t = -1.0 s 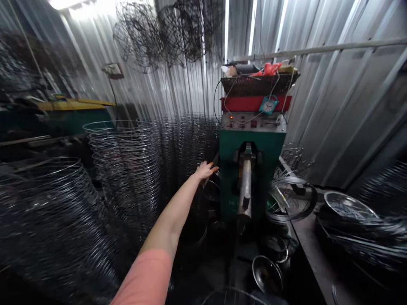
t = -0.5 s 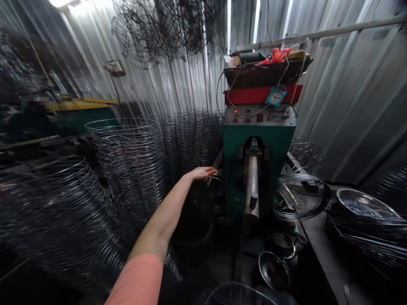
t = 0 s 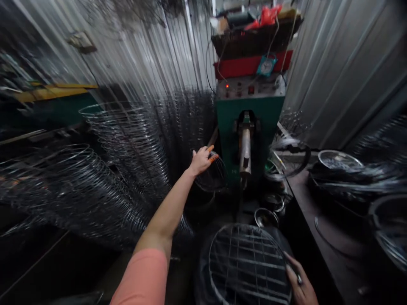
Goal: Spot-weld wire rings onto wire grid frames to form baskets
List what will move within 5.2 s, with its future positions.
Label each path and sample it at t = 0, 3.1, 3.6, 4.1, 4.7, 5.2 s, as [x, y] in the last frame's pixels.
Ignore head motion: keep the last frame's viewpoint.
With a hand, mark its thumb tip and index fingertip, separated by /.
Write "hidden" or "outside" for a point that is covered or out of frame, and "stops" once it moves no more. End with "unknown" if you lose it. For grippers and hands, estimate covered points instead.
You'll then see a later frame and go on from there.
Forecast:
thin wire ring: [211, 174] hidden [254, 248] [247, 272] [248, 278] [247, 274]
small metal pliers: hidden hidden [290, 257] [298, 260] [292, 263] [292, 268]

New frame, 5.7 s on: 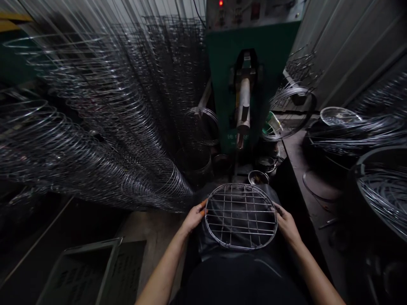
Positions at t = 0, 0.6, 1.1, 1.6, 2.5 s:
small metal pliers: [277, 210] [277, 214] [278, 214] [279, 218] [280, 221]
left hand: [210, 210]/[212, 201] [211, 211]/[210, 201] [210, 211]/[209, 200] [209, 214]/[210, 202] [214, 243]/[208, 203]
right hand: [270, 207]/[266, 201] [269, 211]/[266, 203] [270, 211]/[267, 203] [271, 215]/[268, 207] [270, 218]/[269, 207]

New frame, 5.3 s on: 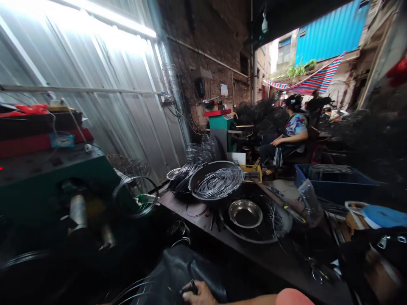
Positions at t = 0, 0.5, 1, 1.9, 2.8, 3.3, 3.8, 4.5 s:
round wire grid basket frame: hidden hidden [107, 264] [98, 270] [99, 263] [93, 262] [89, 258] [98, 255]
small metal pliers: [189, 289] [193, 270] [181, 261] [111, 259] [108, 257] [106, 250] [113, 234] [128, 228]
right hand: [182, 297]/[179, 296] [193, 276]/[185, 271] [180, 264]/[175, 263] [107, 266]/[101, 270] [113, 255]/[101, 264] [104, 253]/[97, 257] [109, 236]/[108, 239] [122, 231]/[126, 231]

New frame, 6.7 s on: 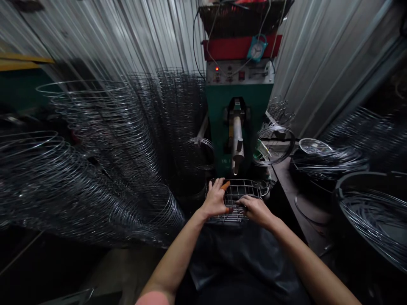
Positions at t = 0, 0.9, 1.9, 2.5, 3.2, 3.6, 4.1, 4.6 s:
round wire grid basket frame: [237, 200] [234, 189] [232, 176] [230, 176] [239, 198] [237, 198] [236, 191] [235, 188]
small metal pliers: [242, 205] [239, 192] [258, 208] [272, 217] [247, 203] [241, 203] [239, 196] [239, 190]
left hand: [232, 210]/[230, 182] [231, 197]/[229, 171] [230, 182]/[224, 161] [219, 192]/[207, 166] [229, 212]/[223, 184] [229, 211]/[226, 182] [229, 202]/[225, 176] [230, 195]/[226, 171]
right hand: [244, 209]/[234, 203] [240, 193]/[234, 191] [255, 206]/[254, 205] [269, 215]/[267, 214] [248, 208]/[244, 211] [238, 206]/[234, 202] [241, 199]/[234, 197] [240, 190]/[235, 189]

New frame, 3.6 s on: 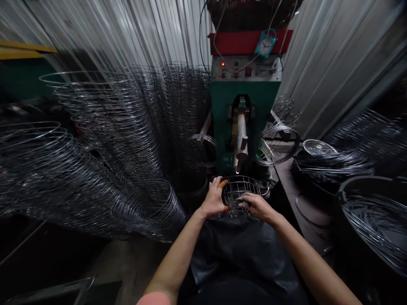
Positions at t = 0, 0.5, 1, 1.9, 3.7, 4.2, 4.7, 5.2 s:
round wire grid basket frame: [238, 197] [237, 190] [237, 187] [233, 175] [241, 207] [238, 198] [236, 194] [236, 192]
small metal pliers: [243, 202] [241, 195] [241, 189] [266, 219] [279, 229] [245, 200] [241, 198] [240, 194]
left hand: [230, 209]/[228, 180] [230, 201]/[227, 175] [232, 194]/[228, 170] [231, 178]/[223, 159] [239, 214]/[235, 188] [235, 210]/[233, 181] [234, 204]/[231, 178] [233, 198]/[230, 174]
right hand: [240, 205]/[235, 201] [243, 198]/[236, 196] [241, 189]/[236, 188] [265, 220]/[265, 217] [272, 238]/[271, 226] [242, 201]/[238, 201] [240, 202]/[235, 197] [239, 196]/[234, 193]

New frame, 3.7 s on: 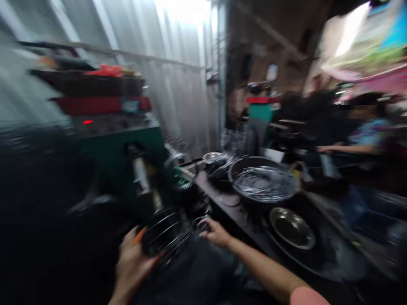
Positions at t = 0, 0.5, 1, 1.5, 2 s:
round wire grid basket frame: [165, 237] [163, 231] [161, 229] [160, 227] [159, 225]
small metal pliers: [203, 227] [170, 227] [167, 228] [164, 226] [164, 221]
left hand: [166, 244]/[151, 224] [164, 245]/[151, 220] [163, 241]/[149, 218] [160, 236]/[147, 215] [160, 229]/[147, 210]
right hand: [202, 238]/[198, 229] [166, 231]/[164, 234] [167, 233]/[161, 233] [165, 228]/[158, 230] [164, 221]/[157, 224]

